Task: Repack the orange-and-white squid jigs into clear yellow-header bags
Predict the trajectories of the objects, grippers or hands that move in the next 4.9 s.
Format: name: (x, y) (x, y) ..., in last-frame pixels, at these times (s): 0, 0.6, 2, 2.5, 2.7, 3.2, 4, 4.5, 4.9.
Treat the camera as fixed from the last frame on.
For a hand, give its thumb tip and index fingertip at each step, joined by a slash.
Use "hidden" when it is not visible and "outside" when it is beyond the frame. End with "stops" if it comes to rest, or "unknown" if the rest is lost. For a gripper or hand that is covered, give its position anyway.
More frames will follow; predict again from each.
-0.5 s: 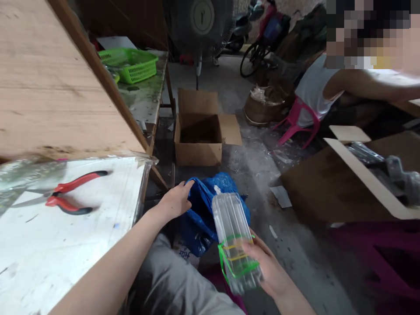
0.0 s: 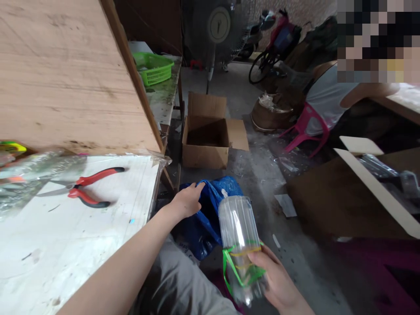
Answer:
bundle of clear plastic trays with green tie: (242, 249) (275, 251) (256, 297) outside outside outside outside outside outside
left hand: (195, 202)/(203, 184) (194, 202)/(203, 183) (236, 250)/(232, 238) unknown
right hand: (248, 251)/(243, 244) (264, 241)/(241, 222) unknown

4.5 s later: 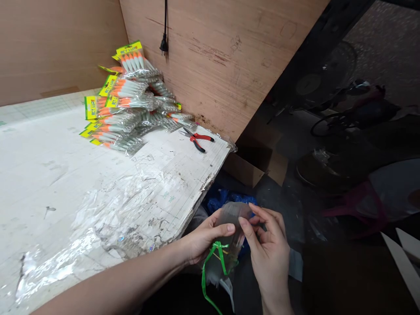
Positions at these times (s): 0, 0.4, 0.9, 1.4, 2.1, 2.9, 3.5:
bundle of clear plastic trays with green tie: (228, 238) (225, 253) (224, 253) (223, 245) (224, 249) (223, 243) (224, 248)
left hand: (236, 228)/(241, 212) (228, 219)/(248, 243) (224, 216)/(247, 241) (223, 218)/(243, 237) (231, 224)/(245, 238) (228, 218)/(245, 230) (237, 239)/(247, 229)
right hand: (246, 221)/(250, 208) (256, 216)/(253, 217) (257, 220)/(254, 211) (253, 216)/(250, 200) (253, 215)/(253, 219) (253, 217)/(250, 217) (258, 222)/(252, 228)

